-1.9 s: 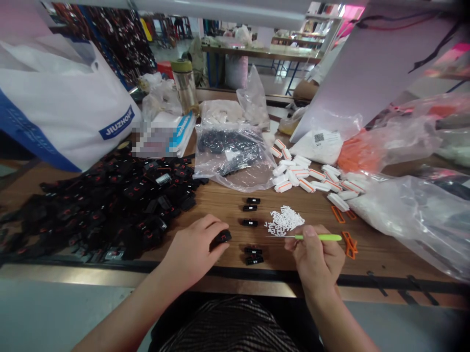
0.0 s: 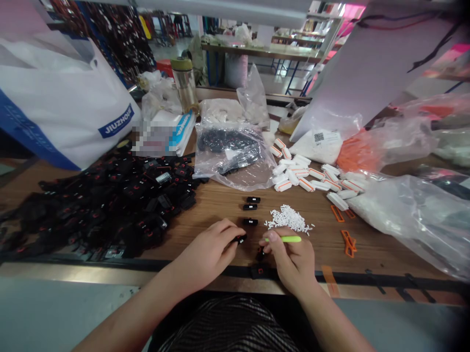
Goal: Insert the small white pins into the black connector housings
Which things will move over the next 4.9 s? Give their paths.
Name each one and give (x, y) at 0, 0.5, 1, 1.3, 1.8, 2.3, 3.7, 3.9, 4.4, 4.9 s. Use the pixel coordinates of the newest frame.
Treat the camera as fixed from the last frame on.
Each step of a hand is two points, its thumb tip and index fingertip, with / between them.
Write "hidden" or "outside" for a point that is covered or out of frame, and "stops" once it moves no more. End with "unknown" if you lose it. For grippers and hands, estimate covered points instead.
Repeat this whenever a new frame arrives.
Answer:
green-handled pick tool: (285, 240) (278, 239) (288, 238) (286, 238) (287, 238) (280, 232) (286, 244) (284, 241) (290, 242) (305, 225)
black connector housing: (239, 240) (238, 239) (244, 241) (246, 239) (246, 240) (246, 239) (246, 241) (247, 242) (247, 242) (249, 249)
left hand: (235, 244)/(249, 237) (236, 246)/(247, 236) (239, 243)/(249, 237) (241, 243)/(249, 236) (240, 243)/(249, 236) (241, 243)/(250, 236) (241, 245)/(250, 240) (241, 245)/(250, 239) (242, 245)/(250, 240) (248, 251)/(253, 241)
right hand: (268, 236)/(262, 245) (263, 236)/(257, 240) (271, 234)/(266, 241) (270, 233)/(264, 241) (270, 233)/(264, 241) (266, 229)/(261, 238) (270, 236)/(262, 248) (268, 235)/(262, 247) (275, 234)/(267, 247) (286, 218)/(278, 228)

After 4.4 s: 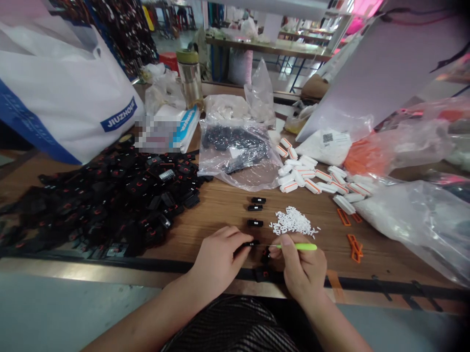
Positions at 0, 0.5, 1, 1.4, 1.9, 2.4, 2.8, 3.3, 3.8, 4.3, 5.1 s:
green-handled pick tool: (299, 246) (315, 229) (300, 218) (298, 219) (293, 222) (298, 226) (296, 226) (295, 226) (295, 228) (287, 226) (299, 199)
left hand: (247, 247)/(255, 241) (254, 253)/(258, 243) (255, 228)/(259, 223) (255, 228)/(259, 224) (255, 229)/(259, 225) (255, 229)/(259, 225) (255, 229)/(259, 225) (255, 229)/(259, 225) (255, 229)/(259, 225) (255, 230)/(259, 227) (254, 214)/(259, 211)
right hand: (283, 237)/(273, 250) (296, 222)/(285, 231) (286, 210)/(277, 221) (283, 211)/(275, 222) (279, 218)/(273, 228) (280, 218)/(272, 227) (280, 219)/(272, 228) (278, 221)/(272, 230) (279, 221)/(272, 230) (272, 221)/(269, 234) (287, 192)/(279, 203)

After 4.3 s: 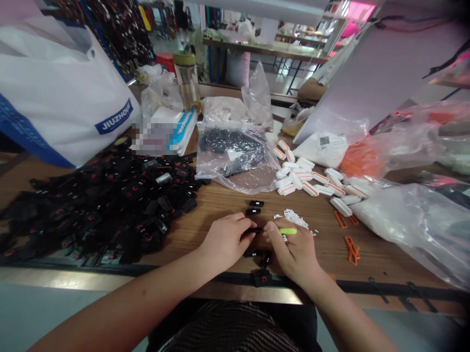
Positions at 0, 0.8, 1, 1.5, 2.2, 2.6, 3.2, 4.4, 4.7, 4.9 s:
green-handled pick tool: (284, 231) (296, 203) (294, 205) (294, 206) (288, 210) (293, 211) (290, 212) (296, 198) stops
black connector housing: (253, 211) (254, 215) (253, 215) (254, 215) (254, 215) (254, 216) (255, 216) (254, 225) stops
left hand: (253, 234)/(256, 231) (252, 218)/(257, 214) (251, 218)/(256, 215) (252, 218)/(256, 215) (251, 218)/(256, 216) (252, 220)/(257, 217) (252, 220)/(257, 217) (253, 209)/(258, 203) stops
right hand: (270, 226)/(266, 238) (284, 196)/(276, 206) (282, 198)/(275, 208) (279, 198)/(273, 209) (273, 206)/(269, 218) (278, 206)/(272, 217) (275, 207)/(270, 219) (282, 191)/(275, 200) stops

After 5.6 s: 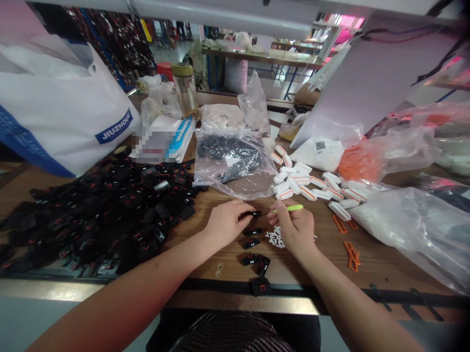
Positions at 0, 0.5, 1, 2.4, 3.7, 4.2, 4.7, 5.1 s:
green-handled pick tool: (290, 208) (287, 208) (285, 210) (326, 213) (359, 212) (346, 241) hidden hidden
black connector housing: hidden hidden hidden hidden hidden hidden (256, 220) (252, 240)
left hand: (250, 216)/(255, 212) (250, 216)/(255, 212) (250, 216)/(255, 213) (210, 220)/(210, 220) (254, 191)/(256, 183) (255, 215)/(259, 211) (253, 222)/(268, 215) (260, 248)/(259, 239)
right hand: (276, 201)/(270, 210) (273, 204)/(267, 211) (272, 205)/(266, 214) (305, 198)/(293, 205) (324, 195)/(308, 205) (324, 231)/(322, 226) (320, 234)/(315, 237) (319, 235)/(318, 240)

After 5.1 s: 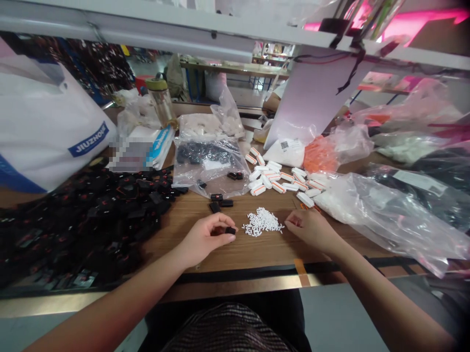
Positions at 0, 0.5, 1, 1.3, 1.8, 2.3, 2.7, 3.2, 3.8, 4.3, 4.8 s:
black connector housing: (227, 231) (229, 245) (230, 245) (232, 246) (230, 247) stops
left hand: (234, 237)/(233, 229) (228, 248)/(228, 244) (228, 248)/(227, 245) (230, 249)/(233, 244) stops
right hand: (288, 222)/(288, 227) (289, 218)/(285, 220) (289, 221)/(289, 226) (254, 233)/(253, 237) (237, 243)/(236, 246) (237, 243)/(233, 247) (235, 246)/(226, 245) (257, 232)/(253, 232) (288, 228)/(286, 231) (287, 227)/(288, 233) (233, 242)/(230, 247)

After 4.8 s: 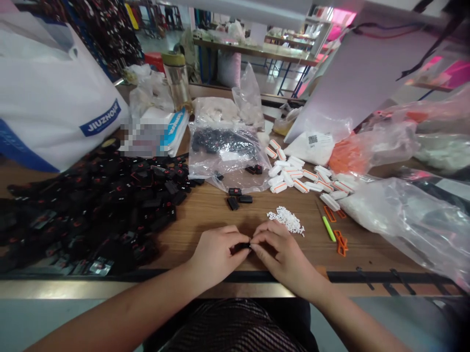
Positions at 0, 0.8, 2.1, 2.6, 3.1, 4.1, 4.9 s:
black connector housing: (233, 203) (233, 203) (232, 206) (236, 212) (243, 221) (243, 229) (242, 228)
left hand: (247, 249)/(252, 248) (245, 249)/(253, 245) (244, 257)/(250, 250) (238, 216)/(241, 205) (240, 223)/(248, 222) (243, 232)/(249, 230) (243, 231)/(248, 229)
right hand: (255, 244)/(252, 248) (256, 252)/(247, 250) (232, 206)/(236, 203) (237, 220)/(239, 223) (308, 226)/(302, 228) (254, 228)/(253, 233) (258, 230)/(252, 230)

